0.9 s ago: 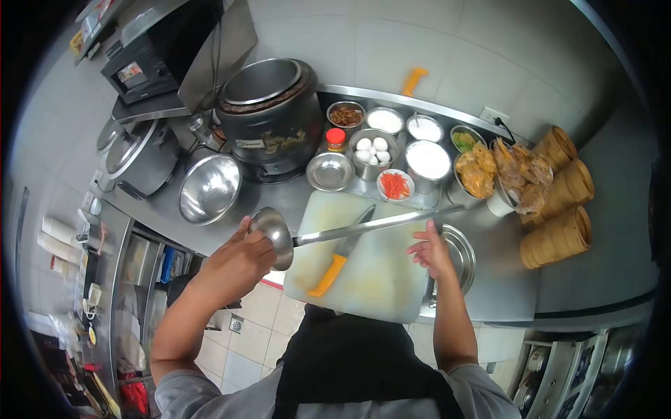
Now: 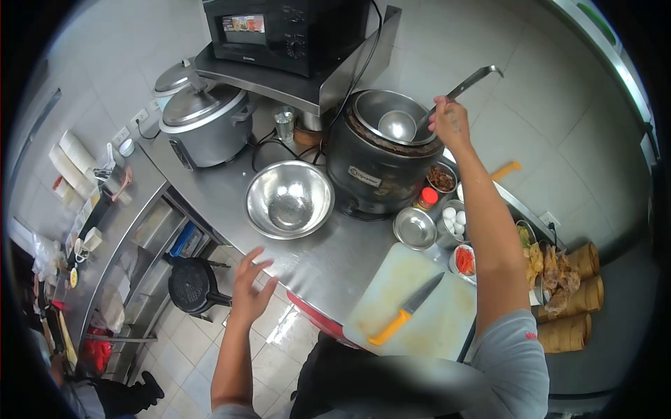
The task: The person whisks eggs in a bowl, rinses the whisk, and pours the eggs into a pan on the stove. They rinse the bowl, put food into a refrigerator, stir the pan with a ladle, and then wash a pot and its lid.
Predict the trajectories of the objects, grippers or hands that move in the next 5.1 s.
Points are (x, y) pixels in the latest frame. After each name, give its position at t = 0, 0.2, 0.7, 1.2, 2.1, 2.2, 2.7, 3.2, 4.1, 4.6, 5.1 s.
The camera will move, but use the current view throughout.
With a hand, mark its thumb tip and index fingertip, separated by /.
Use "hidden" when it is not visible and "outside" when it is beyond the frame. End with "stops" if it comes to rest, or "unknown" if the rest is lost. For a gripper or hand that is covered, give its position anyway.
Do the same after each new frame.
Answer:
long steel ladle: (435, 110) (440, 101) (452, 107) (451, 105) (449, 100) (449, 100) (449, 100) (449, 100) (449, 100) hidden hidden
round hinged steel lid: (485, 340) (485, 340) (485, 340) (485, 340) (461, 296) (445, 237) (403, 131) (403, 114) (400, 119) (401, 126) hidden
left hand: (276, 278)/(272, 261) (245, 318)/(240, 307) (278, 359)/(272, 348) (472, 375)/(475, 361) (451, 288)/(452, 279) (418, 220)/(421, 215) (378, 80)/(374, 83) (378, 73)/(372, 67) (393, 97)/(376, 84) (387, 108)/(391, 104) (525, 320)/(518, 302)
right hand: (442, 94)/(435, 100) (426, 108)/(426, 119) (447, 126)/(457, 134) (501, 350)/(502, 352) (497, 320)/(489, 305) (500, 261)/(491, 245) (452, 142)/(443, 143) (446, 114)/(442, 116) (443, 126)/(446, 132) (444, 161)/(450, 162) (483, 407)/(488, 406)

